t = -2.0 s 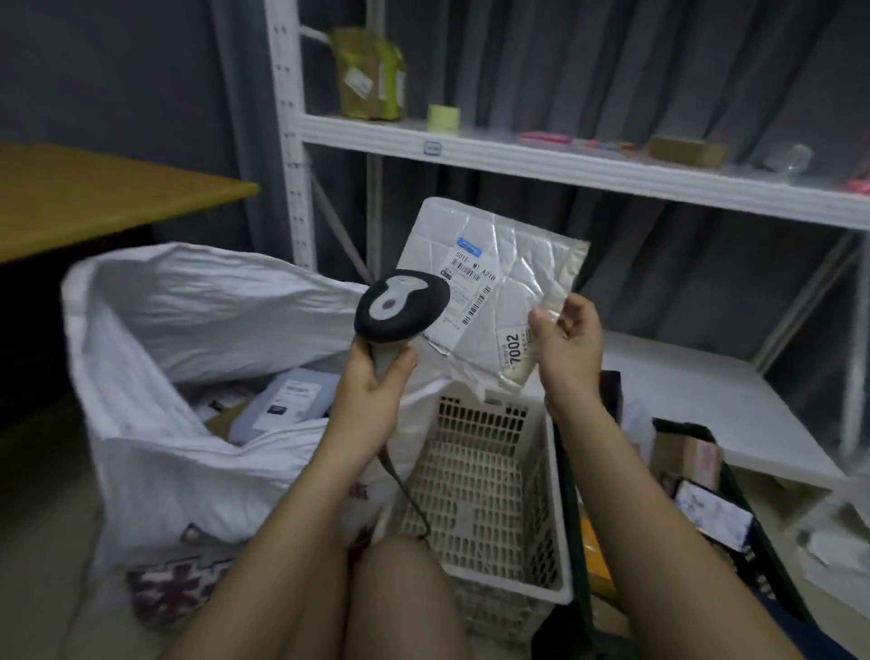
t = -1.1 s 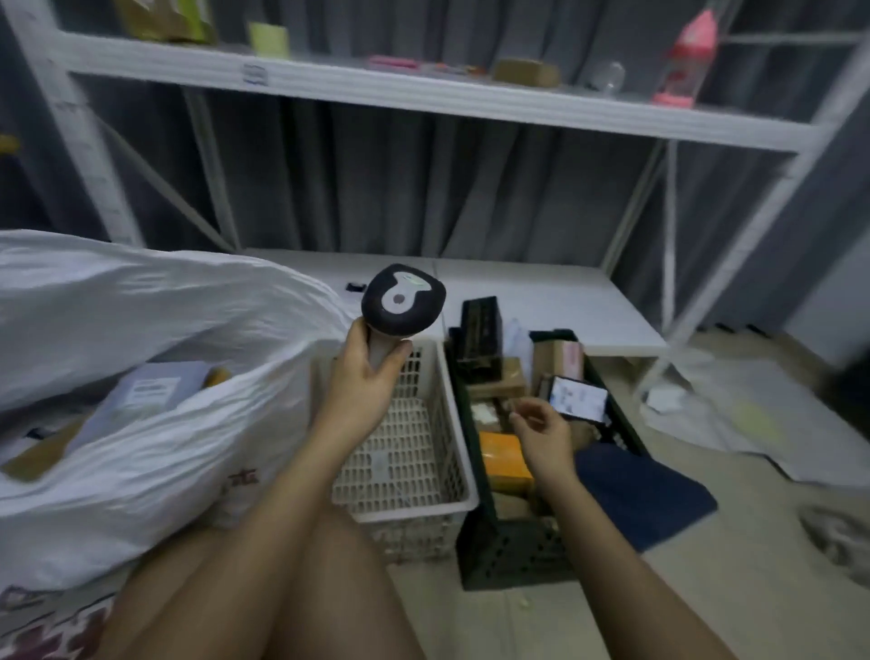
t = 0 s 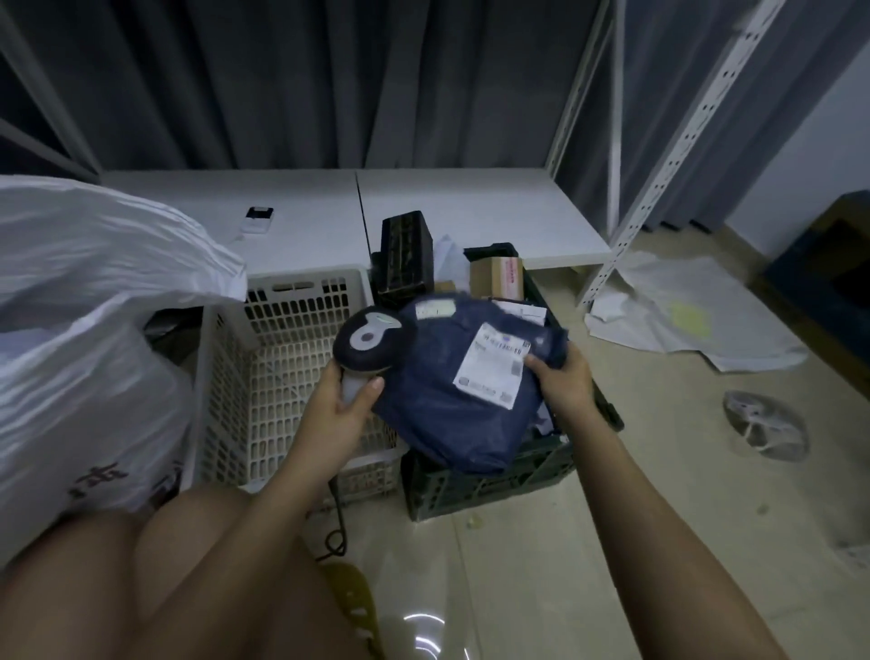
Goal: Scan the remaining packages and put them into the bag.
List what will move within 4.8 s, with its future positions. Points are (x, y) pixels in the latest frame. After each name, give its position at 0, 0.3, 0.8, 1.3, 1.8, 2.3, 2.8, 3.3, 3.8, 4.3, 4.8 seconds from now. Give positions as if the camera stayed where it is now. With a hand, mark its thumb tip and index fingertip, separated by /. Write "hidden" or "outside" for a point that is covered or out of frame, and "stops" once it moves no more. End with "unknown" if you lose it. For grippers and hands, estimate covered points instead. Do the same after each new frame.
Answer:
handheld barcode scanner: (370, 351) (367, 377) (381, 396) (373, 390) (359, 378) (380, 386) (388, 382) (270, 295) outside hidden outside
dark blue plastic mailer: (466, 381) (440, 449) (446, 455) (439, 395) (450, 402) (456, 394) (459, 392) (405, 282) (24, 88) outside outside
left hand: (379, 378)/(367, 344) (372, 401)/(362, 368) (386, 418)/(378, 387) (373, 419)/(367, 382) (360, 404)/(352, 366) (383, 411)/(371, 372) (391, 404)/(379, 366) (284, 323)/(266, 285) outside unknown
right hand: (528, 360)/(540, 345) (499, 430)/(528, 409) (478, 457)/(496, 469) (474, 386)/(485, 359) (481, 367)/(478, 341) (481, 364)/(479, 337) (482, 364)/(478, 336) (433, 271)/(433, 237) outside outside outside

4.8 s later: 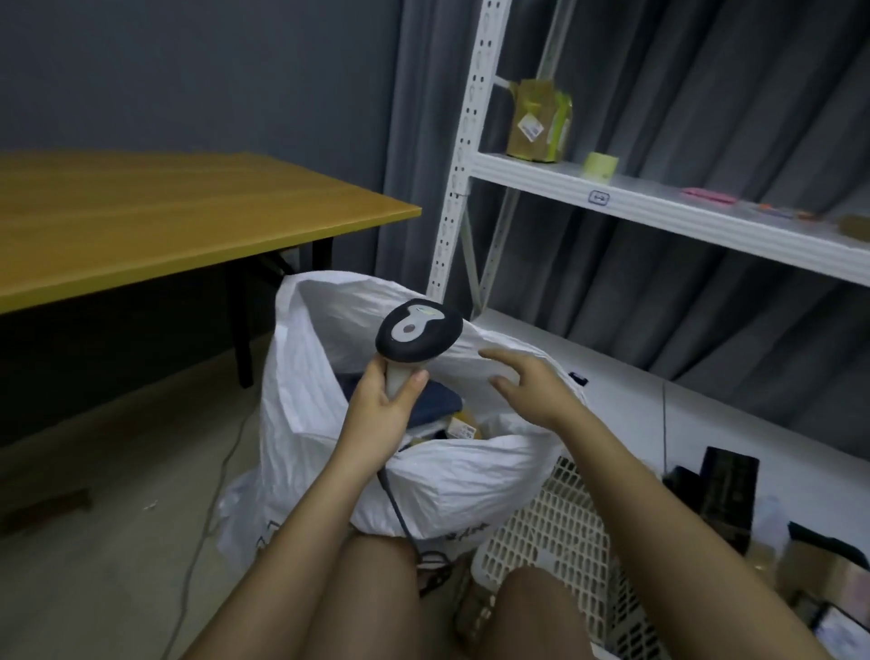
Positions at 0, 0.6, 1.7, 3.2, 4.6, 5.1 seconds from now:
handheld barcode scanner: (413, 343) (721, 456) (672, 560) (659, 575) (674, 584) (693, 600)
orange and yellow box: outside outside outside (769, 654) (759, 657) (735, 627)
left hand: (424, 369)/(413, 348) (726, 482)/(710, 442) (676, 578)/(672, 558) (664, 597)/(656, 575) (676, 601)/(680, 581) (695, 620)/(699, 596)
right hand: (495, 375)/(480, 350) (804, 623)/(792, 613) outside outside outside outside/(820, 652)

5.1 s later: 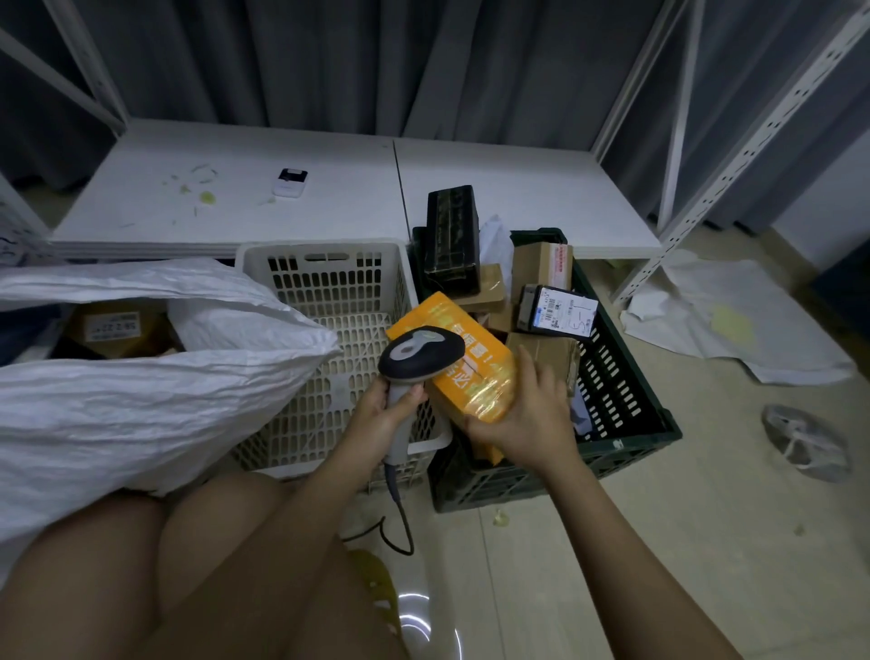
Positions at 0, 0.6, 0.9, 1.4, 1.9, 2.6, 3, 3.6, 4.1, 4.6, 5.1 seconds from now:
handheld barcode scanner: (415, 369) (394, 370) (398, 369) (406, 374) (384, 370) (375, 368) (398, 382) (426, 403) (427, 404) (431, 397) (359, 295)
orange and yellow box: (459, 365) (454, 386) (459, 382) (465, 378) (457, 371) (473, 367) (490, 363) (496, 366) (499, 366) (499, 367) (472, 269)
left hand: (420, 387)/(419, 362) (403, 380)/(399, 360) (407, 382)/(405, 364) (411, 389)/(412, 367) (392, 389)/(391, 365) (380, 389)/(377, 358) (403, 407)/(397, 374) (432, 435)/(415, 381) (437, 437)/(415, 386) (435, 429)/(420, 382) (374, 327)/(345, 276)
right hand: (463, 413)/(521, 343) (470, 393)/(511, 350) (468, 398)/(531, 390) (477, 393)/(536, 368) (472, 318)/(494, 286) (489, 326)/(514, 280) (510, 328)/(530, 284) (518, 328)/(535, 282) (520, 328)/(538, 282) (520, 328)/(536, 281) (516, 233)/(555, 184)

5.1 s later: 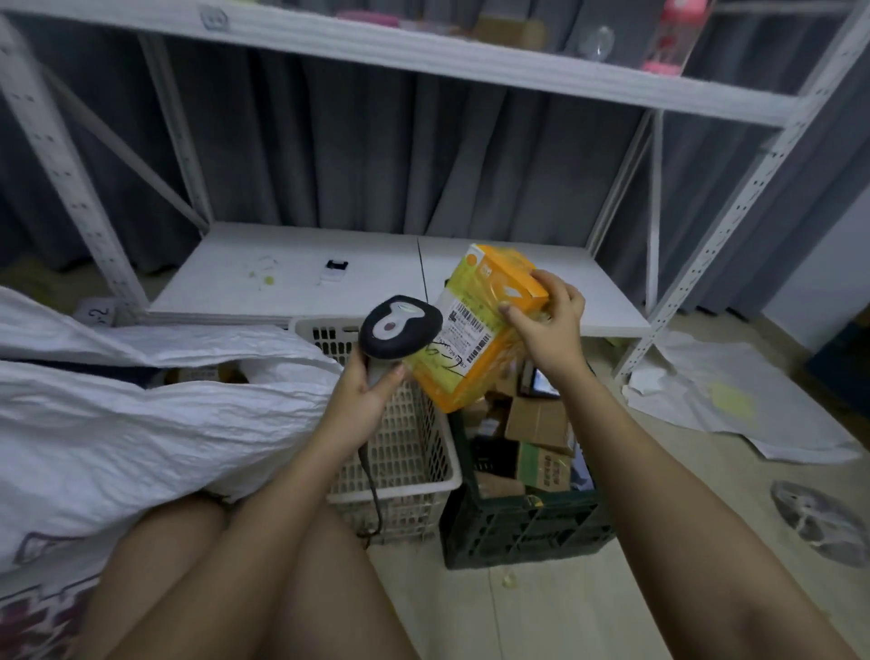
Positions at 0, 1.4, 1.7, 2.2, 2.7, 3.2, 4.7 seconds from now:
handheld barcode scanner: (396, 340) outside outside outside outside (114, 290) (489, 395)
orange and yellow box: (473, 327) (87, 274) (160, 315) (136, 246) hidden hidden hidden
large white woven sack: (136, 435) (136, 435) (136, 435) (136, 435) (127, 405) (90, 408) (202, 398)
left hand: (405, 361)/(387, 329) outside outside outside outside (132, 309)/(99, 278) (492, 411)/(484, 386)
right hand: (503, 303)/(528, 272) (66, 233)/(129, 193) (122, 284)/(175, 247) (138, 229)/(206, 208) (278, 352)/(310, 324) (308, 315)/(309, 290) (547, 428)/(551, 419)

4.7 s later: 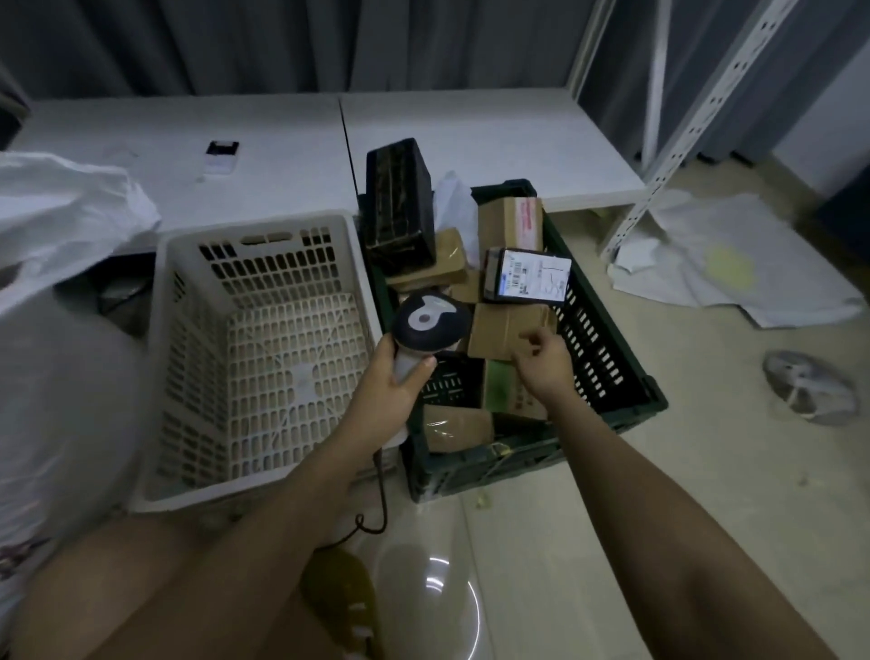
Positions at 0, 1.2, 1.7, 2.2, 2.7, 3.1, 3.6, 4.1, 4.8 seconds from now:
handheld barcode scanner: (426, 333) (329, 358) (325, 402) (308, 378) (355, 399) (357, 401) (360, 395) (326, 362) hidden
small black box with white label: (529, 276) (429, 392) (428, 415) (429, 353) (449, 354) (451, 355) (453, 356) (437, 332) outside
left hand: (431, 357)/(418, 321) (342, 366)/(327, 348) (337, 415)/(334, 394) (322, 394)/(308, 362) (356, 432)/(351, 392) (359, 433)/(358, 398) (359, 430)/(357, 395) (329, 399)/(330, 365) unknown
right hand: (516, 354)/(521, 339) (391, 437)/(392, 330) (363, 409)/(390, 389) (434, 344)/(453, 304) (449, 360)/(474, 317) (449, 358)/(474, 316) (452, 360)/(478, 319) (436, 331)/(470, 289) outside

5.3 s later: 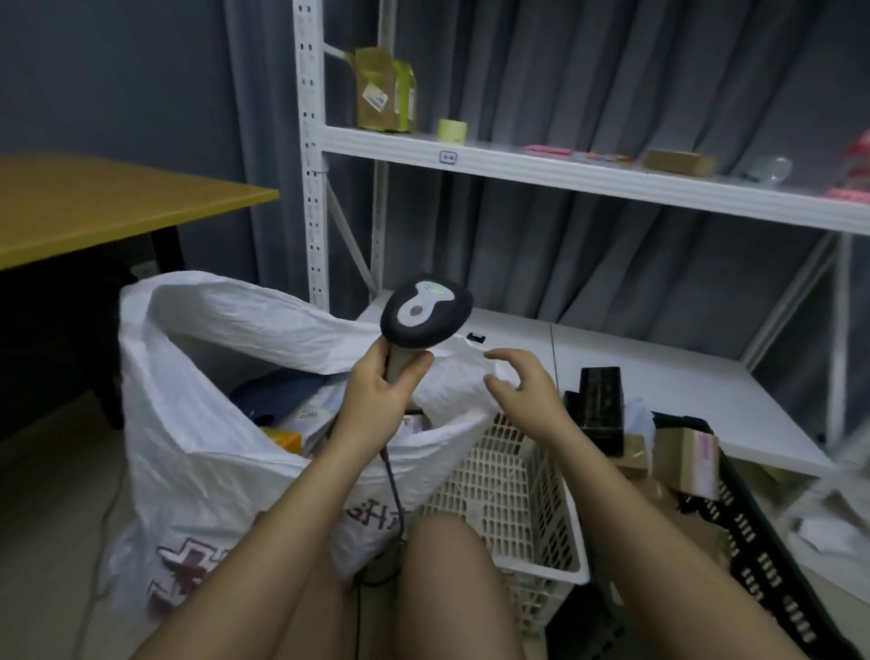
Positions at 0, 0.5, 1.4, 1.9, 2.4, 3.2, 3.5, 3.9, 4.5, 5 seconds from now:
handheld barcode scanner: (420, 324) (622, 389) (563, 451) (552, 443) (573, 482) (563, 488) (570, 493) (584, 495) (601, 500) (598, 503)
long black taped box: (601, 408) (601, 408) (614, 392) (619, 400) (643, 505) (654, 485) (647, 500) (652, 492) stops
left hand: (428, 354)/(425, 340) (625, 414)/(620, 392) (571, 467)/(569, 455) (560, 459)/(559, 447) (582, 497)/(581, 489) (571, 506)/(568, 498) (575, 515)/(574, 502) (589, 519)/(585, 497) (614, 524)/(590, 483) (612, 525)/(586, 487)
right hand: (487, 374)/(485, 352) (668, 486)/(665, 472) (589, 418)/(630, 404) (604, 432)/(630, 425) (653, 555)/(674, 548) (670, 500)/(718, 488) (662, 480)/(668, 460) (669, 473)/(681, 460) (665, 467)/(672, 450) (664, 469)/(673, 452)

